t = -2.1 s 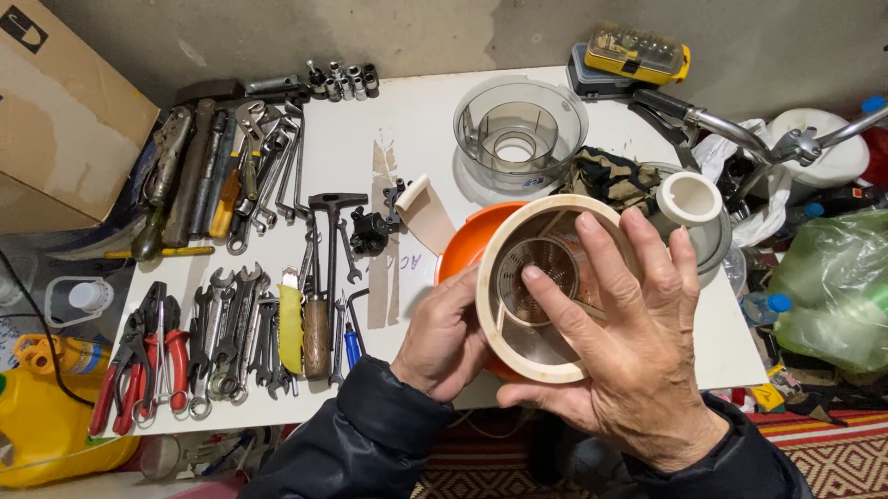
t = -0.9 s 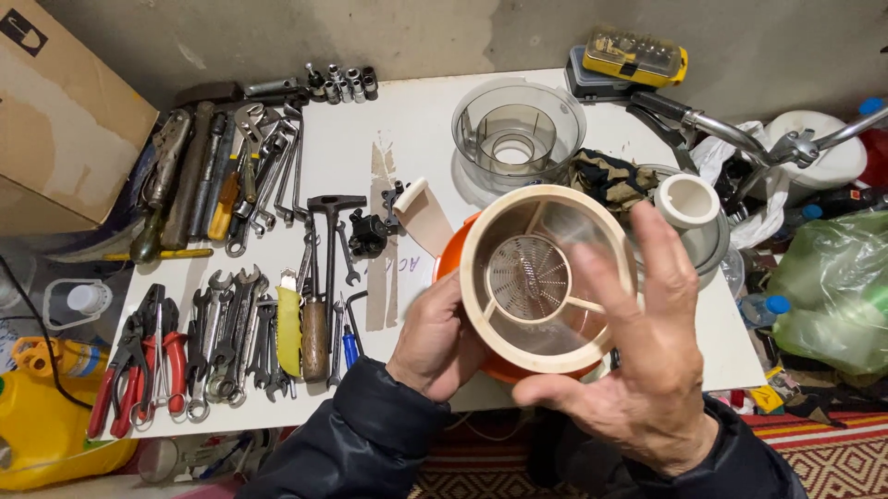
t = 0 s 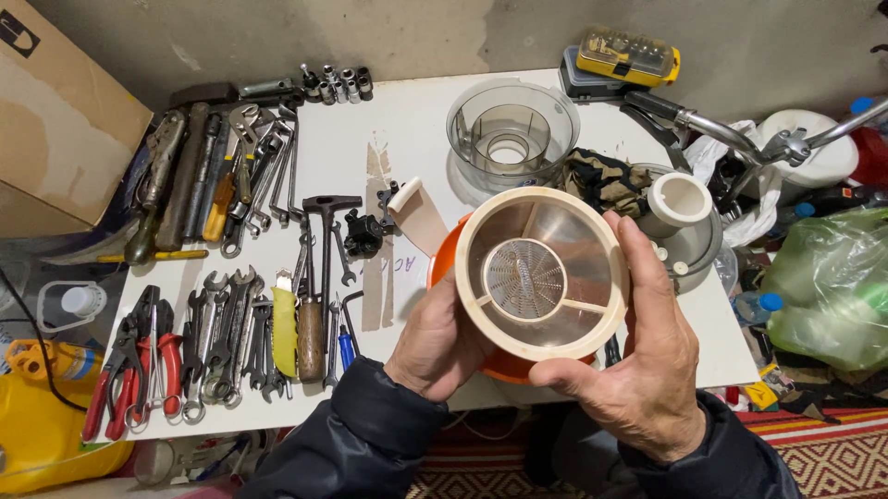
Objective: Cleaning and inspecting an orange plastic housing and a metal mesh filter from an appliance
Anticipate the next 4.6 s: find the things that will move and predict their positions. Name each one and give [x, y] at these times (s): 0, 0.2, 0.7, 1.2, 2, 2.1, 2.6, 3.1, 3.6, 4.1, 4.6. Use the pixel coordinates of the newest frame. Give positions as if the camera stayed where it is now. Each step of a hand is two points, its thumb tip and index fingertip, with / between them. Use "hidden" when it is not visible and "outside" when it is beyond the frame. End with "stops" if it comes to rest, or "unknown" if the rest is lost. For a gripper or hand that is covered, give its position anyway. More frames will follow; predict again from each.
left hand: [466, 264]/[506, 255] [473, 263]/[511, 251] [471, 263]/[512, 245] [474, 263]/[514, 245] [474, 266]/[515, 250] [474, 265]/[516, 252] [474, 267]/[515, 253] [470, 271]/[514, 242] [465, 265]/[510, 244] [458, 261]/[488, 218] [469, 265]/[498, 262]
right hand: [529, 380]/[623, 223] [542, 375]/[626, 223] [555, 366]/[629, 223] [551, 371]/[624, 224] [544, 380]/[627, 225] [543, 383]/[625, 227] [539, 385]/[620, 226] [533, 404]/[577, 257] [551, 361]/[536, 327] [630, 296]/[593, 273] [597, 276]/[548, 256]

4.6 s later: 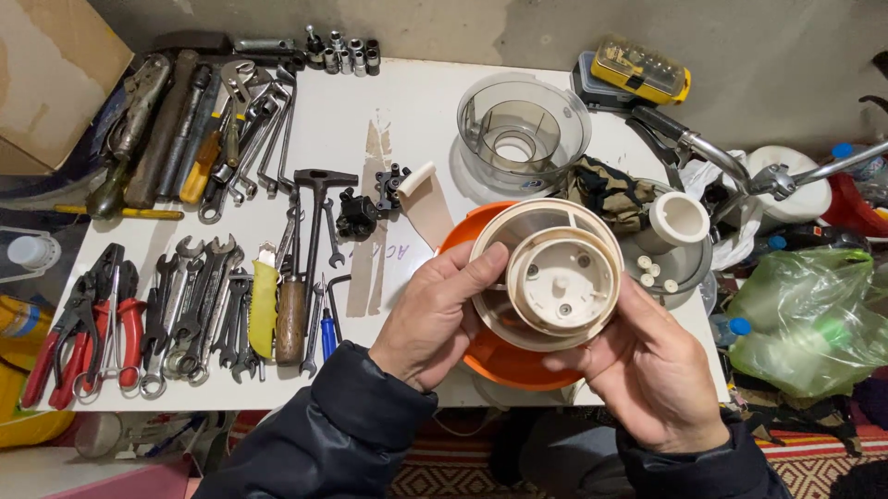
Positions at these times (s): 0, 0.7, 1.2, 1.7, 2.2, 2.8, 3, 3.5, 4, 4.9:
right hand: [624, 277]/[573, 253] [620, 289]/[571, 259] [622, 289]/[572, 264] [622, 289]/[573, 266] [628, 289]/[576, 267] [626, 290]/[577, 269] [626, 291]/[578, 272] [626, 290]/[576, 270] [627, 293]/[592, 264] [628, 291]/[582, 274]

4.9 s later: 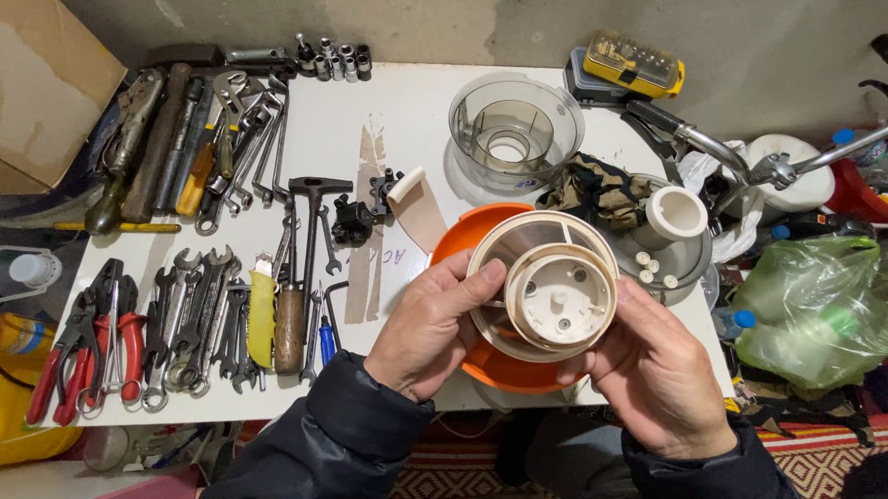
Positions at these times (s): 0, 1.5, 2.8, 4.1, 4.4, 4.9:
right hand: [623, 289]/[576, 273] [629, 289]/[588, 265] [627, 289]/[584, 274] [622, 321]/[597, 279] [621, 322]/[592, 280] [618, 331]/[596, 285]

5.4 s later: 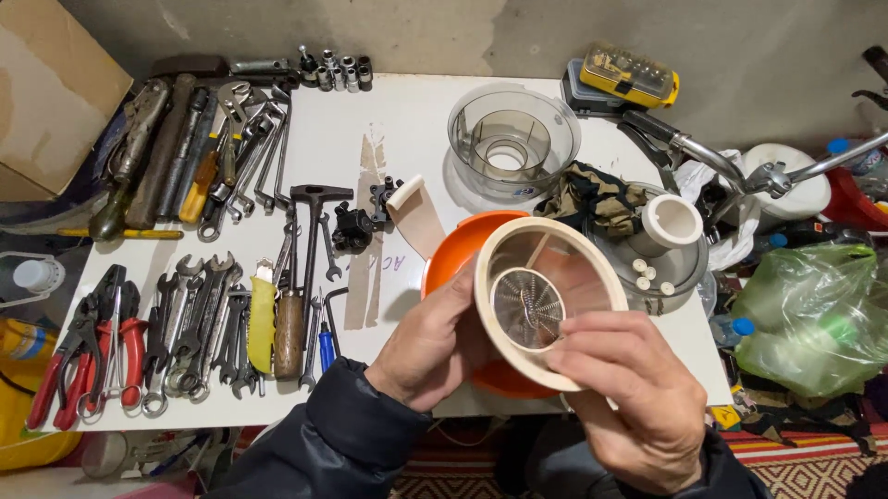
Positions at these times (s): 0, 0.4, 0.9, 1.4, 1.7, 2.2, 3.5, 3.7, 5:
left hand: [476, 268]/[518, 249] [464, 269]/[511, 268] [480, 277]/[518, 257] [481, 279]/[516, 257] [471, 275]/[509, 256] [471, 279]/[504, 249] [474, 278]/[507, 252] [480, 279]/[513, 250] [494, 284]/[529, 244]
right hand: [558, 381]/[553, 363] [545, 377]/[534, 367] [552, 382]/[538, 367] [537, 383]/[557, 368] [519, 433]/[607, 302] [526, 422]/[641, 273] [519, 421]/[626, 258] [518, 424]/[620, 255] [571, 399]/[630, 249]

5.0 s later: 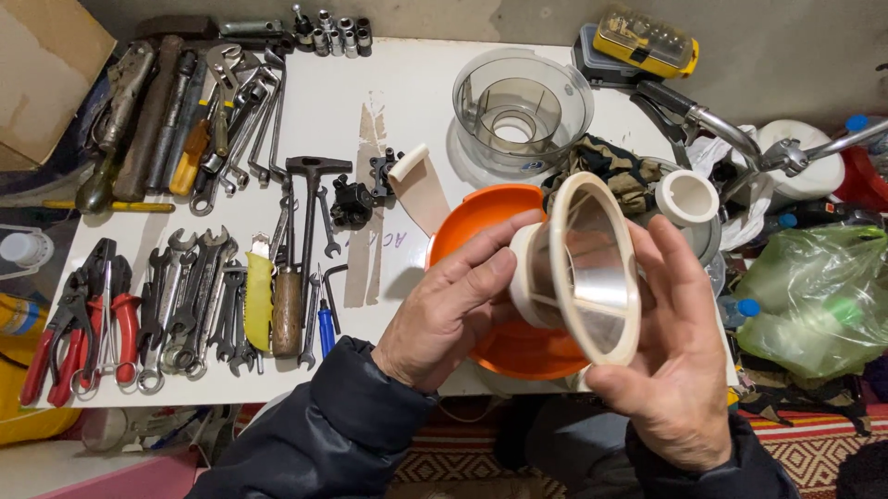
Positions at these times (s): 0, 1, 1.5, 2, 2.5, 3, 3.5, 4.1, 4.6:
metal mesh filter basket with cream rim: [580, 272] [636, 249] [614, 250] [603, 254] [602, 257] [604, 255] [611, 258] [618, 261] [694, 233]
left hand: [506, 259]/[543, 218] [534, 291]/[547, 245] [538, 294]/[544, 242] [532, 295]/[538, 247] [533, 294]/[538, 250] [533, 296]/[539, 250] [534, 303]/[541, 255] [535, 304]/[542, 259] [499, 274]/[503, 226]
right hand: [587, 382]/[654, 224] [748, 295]/[635, 204] [732, 259]/[606, 220] [716, 255]/[585, 228] [715, 253]/[584, 234] [712, 258]/[590, 224] [717, 262]/[602, 218] [723, 278]/[619, 216] [816, 267]/[701, 169]

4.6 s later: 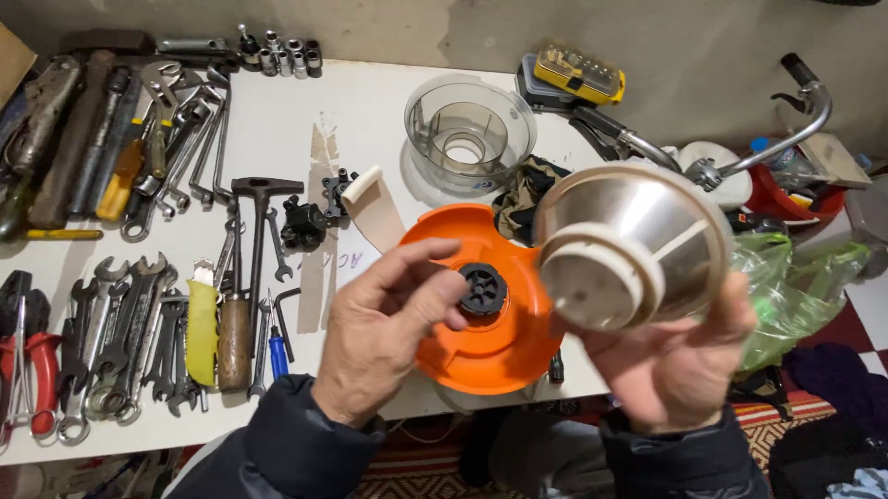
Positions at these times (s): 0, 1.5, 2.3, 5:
metal mesh filter basket with cream rim: [627, 249] [676, 215] [596, 313] [529, 308]
left hand: [457, 294]/[459, 247] [400, 304]/[399, 262] [432, 302]/[413, 264] unknown
right hand: [725, 277]/[630, 192] [668, 248]/[715, 207] [589, 361]/[647, 309] outside

